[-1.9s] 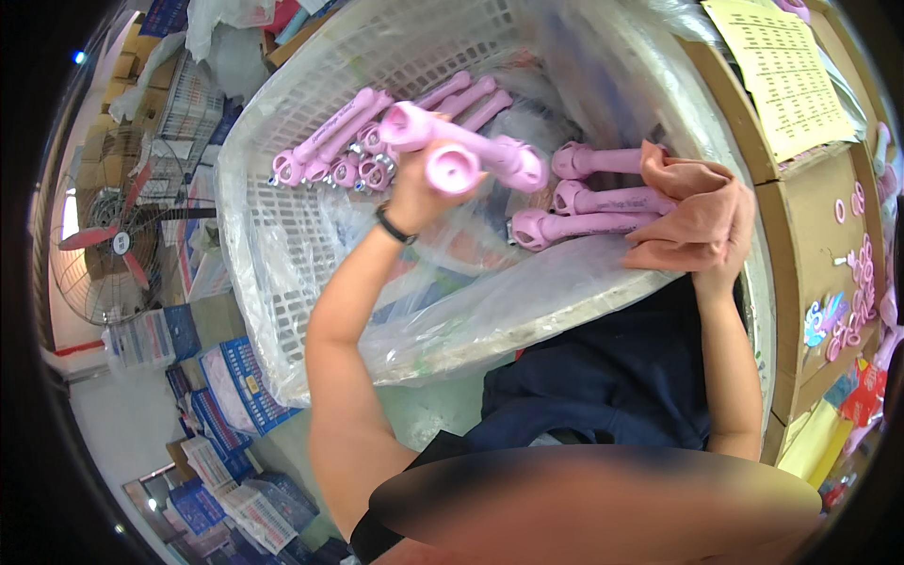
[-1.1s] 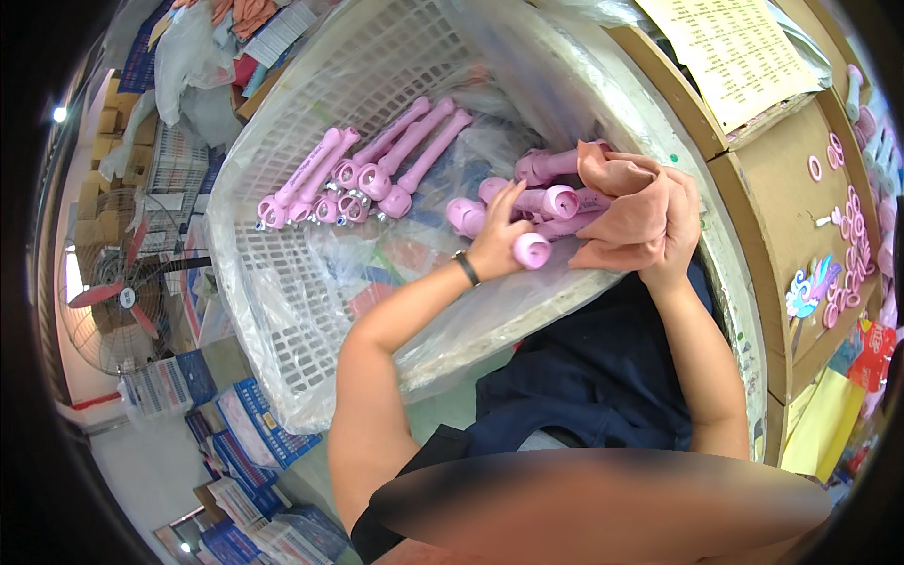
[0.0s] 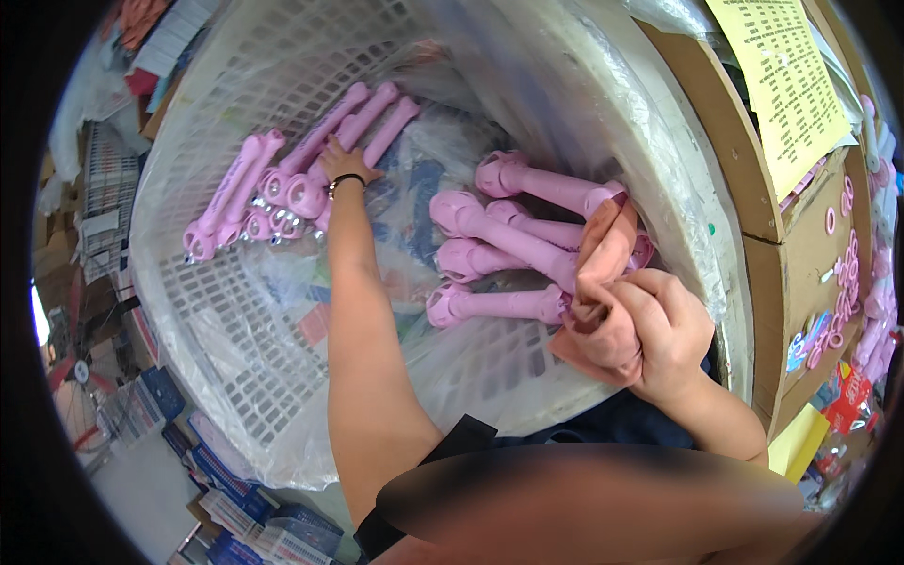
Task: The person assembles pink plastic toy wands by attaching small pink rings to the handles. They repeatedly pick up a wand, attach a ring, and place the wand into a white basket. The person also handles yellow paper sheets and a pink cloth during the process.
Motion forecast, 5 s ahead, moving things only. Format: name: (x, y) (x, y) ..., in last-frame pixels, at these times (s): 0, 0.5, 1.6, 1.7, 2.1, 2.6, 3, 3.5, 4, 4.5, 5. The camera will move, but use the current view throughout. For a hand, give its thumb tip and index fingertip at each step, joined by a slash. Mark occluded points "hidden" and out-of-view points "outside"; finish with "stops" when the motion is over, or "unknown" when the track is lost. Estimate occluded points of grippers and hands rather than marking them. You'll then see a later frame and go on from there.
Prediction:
pink toy wand: (379, 144) (393, 163) (497, 158) stops
pink toy wand: (353, 130) (375, 141) (486, 211) (483, 203) stops
pink toy wand: (226, 194) (226, 194) (226, 194) (226, 194) (228, 204) (251, 191) (250, 204) (394, 269) (432, 281) (455, 276) (455, 276)
pink toy wand: (250, 185) (250, 185) (250, 185) (250, 185) (246, 202) (278, 204) (275, 210) (373, 295) (466, 288) (426, 317) (437, 321)
left hand: (378, 173)/(355, 152) (388, 194)/(374, 166) (440, 179)/(444, 151) (383, 160)/(380, 135) (272, 168)/(253, 153) (312, 174)/(287, 151) (291, 181)/(266, 169) (422, 314)/(409, 288) (510, 309)/(502, 280) (463, 320)/(455, 293) (375, 205)/(364, 187)
right hand: (599, 321)/(610, 282) (595, 320)/(606, 276) (620, 308)/(629, 268) (614, 311)/(625, 272) (619, 318)/(626, 276) (599, 324)/(615, 277) (590, 318)/(604, 269) (605, 301)/(611, 262) (606, 301)/(614, 258) (605, 304)/(616, 255) (602, 310)/(610, 264)

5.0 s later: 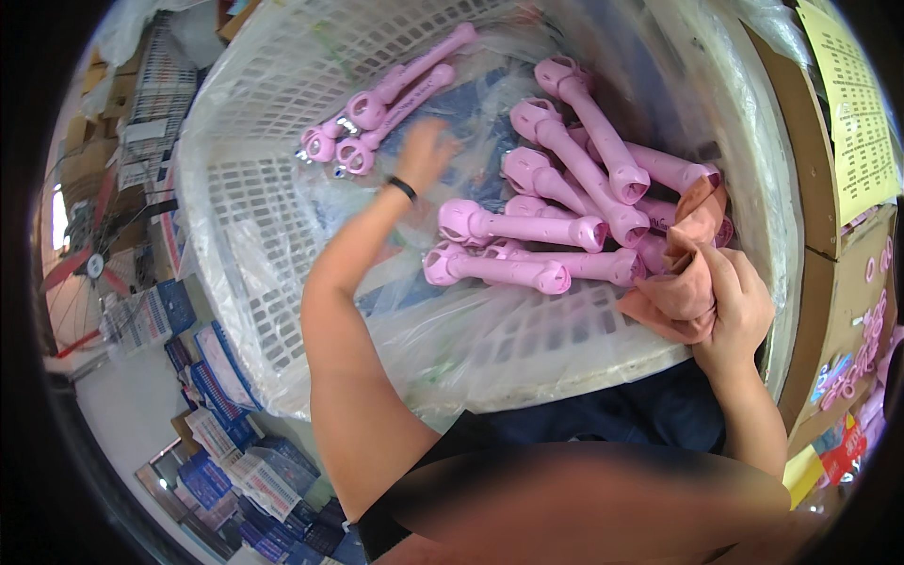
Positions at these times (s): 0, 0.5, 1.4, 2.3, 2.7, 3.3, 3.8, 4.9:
pink cloth: (681, 275) (678, 275) (678, 266) (680, 265) (679, 268) (678, 267) (676, 274) (662, 245)
pink toy wand: (411, 72) (414, 78) (559, 185) (536, 163) (531, 157) (531, 157) (531, 157) hidden
pink toy wand: (395, 114) (398, 123) (522, 202) (445, 120) (442, 102) (496, 207) (538, 201) hidden
pink toy wand: (338, 129) (338, 129) (338, 129) (338, 129) (338, 129) (338, 129) (338, 129) (293, 116)
left hand: (454, 147)/(445, 127) (415, 123)/(402, 98) (530, 216)/(531, 193) (471, 159)/(487, 139) (460, 135)/(466, 120) (529, 225)/(537, 206) (491, 158)/(493, 136) (245, 142)/(215, 118)
right hand: (683, 282)/(698, 240) (668, 296)/(684, 251) (683, 277)/(694, 237) (653, 293)/(694, 235) (680, 279)/(697, 236) (691, 275)/(697, 233) (674, 284)/(694, 243) (665, 266)/(676, 246)

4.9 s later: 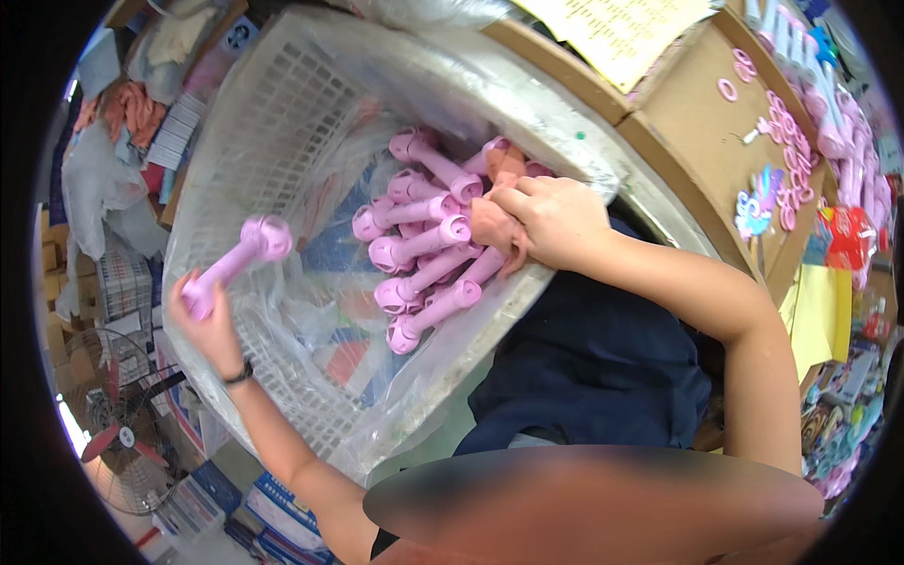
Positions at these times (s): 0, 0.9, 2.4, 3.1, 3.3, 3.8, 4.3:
pink cloth: (499, 215) (716, 375) (610, 372) (609, 411) (606, 416) (599, 419) (627, 395)
red and blue plastic bottle: (842, 237) (842, 237) (842, 237) (842, 237) (842, 237) (851, 219) (755, 295)
pink toy wand: (236, 260) (648, 130) (677, 137) stops
left hand: (213, 290)/(187, 279) (503, 194)/(530, 180) (543, 377)/(566, 354) (669, 389)/(668, 376) (645, 389)/(645, 380) (629, 390)/(630, 394) (673, 342)/(675, 346)
right hand: (512, 227)/(509, 208) (721, 355)/(703, 344) (645, 350)/(622, 349) (665, 365)/(678, 337) (790, 269)/(834, 270) (829, 216)/(862, 233) (721, 267)/(712, 301)

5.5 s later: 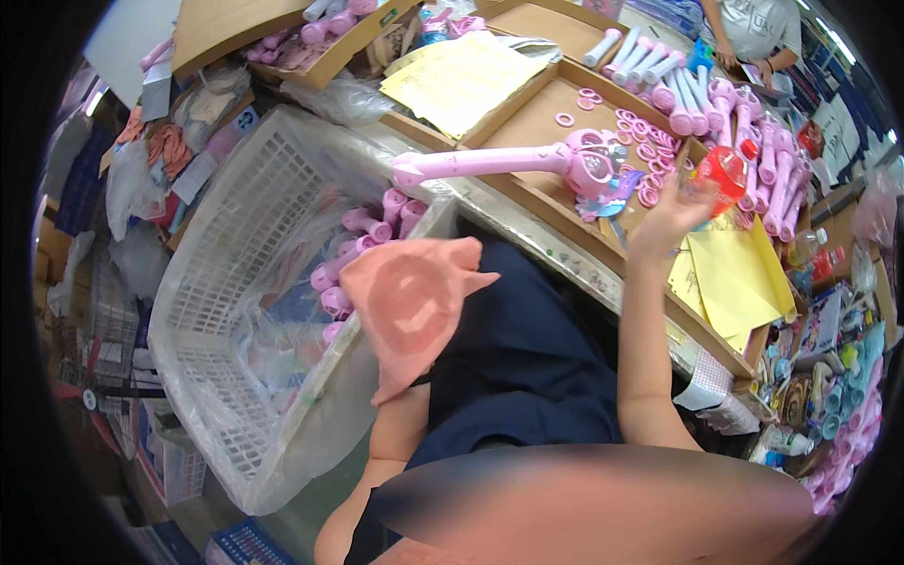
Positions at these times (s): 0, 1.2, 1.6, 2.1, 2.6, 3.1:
pink cloth: (412, 301) (361, 292) (426, 302) (392, 291) (426, 307) (467, 331)
pink toy wand: (511, 161) (400, 283) (406, 288) (410, 268) (411, 250) (477, 263)
left hand: (453, 273)/(447, 256) (339, 242)/(378, 233) (424, 292)/(414, 262) (419, 260)/(425, 250) (454, 274)/(444, 263) (517, 295)/(484, 279)
right hand: (660, 173)/(683, 173) (502, 361)/(506, 328) (509, 367)/(494, 352) (488, 359)/(498, 331) (482, 367)/(493, 331) (478, 247)/(470, 217)

